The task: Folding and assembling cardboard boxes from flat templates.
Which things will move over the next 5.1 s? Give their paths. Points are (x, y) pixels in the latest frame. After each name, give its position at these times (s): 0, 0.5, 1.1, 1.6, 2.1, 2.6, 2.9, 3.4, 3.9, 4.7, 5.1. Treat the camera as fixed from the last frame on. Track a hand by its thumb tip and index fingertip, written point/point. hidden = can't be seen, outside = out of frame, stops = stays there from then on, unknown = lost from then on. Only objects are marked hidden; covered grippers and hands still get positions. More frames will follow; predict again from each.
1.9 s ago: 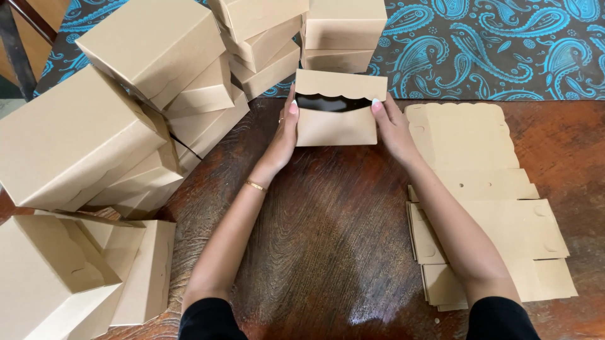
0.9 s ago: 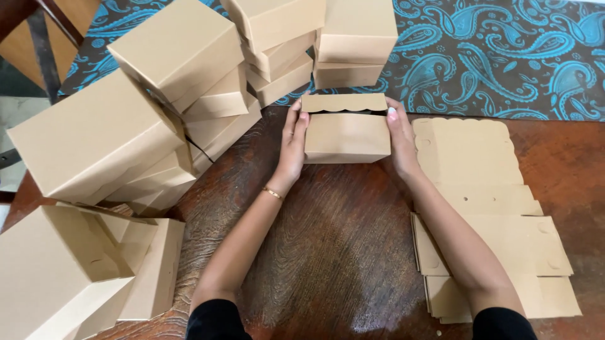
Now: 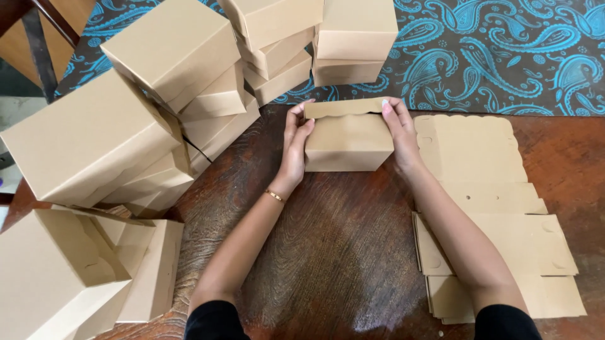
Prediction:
brown cardboard box with scalloped lid: (347, 134) (347, 137) (340, 136) (331, 126) (331, 121) (339, 121) (339, 131) (341, 135) (414, 67) (371, 10) (371, 10)
left hand: (313, 120)/(311, 99) (329, 133)/(305, 97) (310, 134)/(299, 94) (297, 131)/(289, 94) (301, 128)/(286, 93) (309, 122)/(301, 107) (329, 143)/(309, 104) (331, 151)/(308, 110) (342, 156)/(326, 120) (339, 154)/(325, 120) (332, 155)/(325, 128)
right hand: (390, 109)/(383, 106) (380, 117)/(365, 100) (387, 120)/(371, 95) (373, 126)/(378, 120) (383, 122)/(372, 103) (374, 118)/(394, 96) (360, 141)/(368, 99) (370, 152)/(371, 104) (459, 103)/(463, 55) (413, 36)/outside (277, 91)/(261, 41)

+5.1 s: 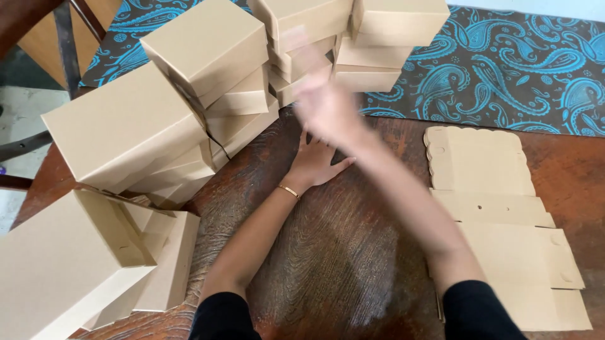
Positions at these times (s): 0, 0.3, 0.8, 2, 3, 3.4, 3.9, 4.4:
right hand: (303, 94)/(295, 45) (207, 135)/(155, 100) (221, 163)/(193, 159) (263, 104)/(248, 70) (259, 129)/(233, 104) (310, 56)/(295, 11) (314, 88)/(306, 56) (315, 114)/(308, 78)

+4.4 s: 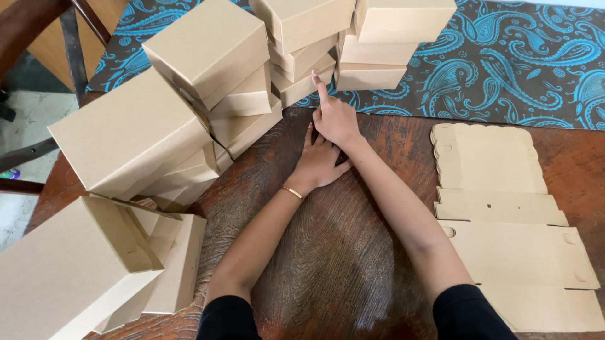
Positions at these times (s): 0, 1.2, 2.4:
right hand: (320, 111)/(312, 75) (349, 69)/(351, 38) (471, 130)/(475, 127)

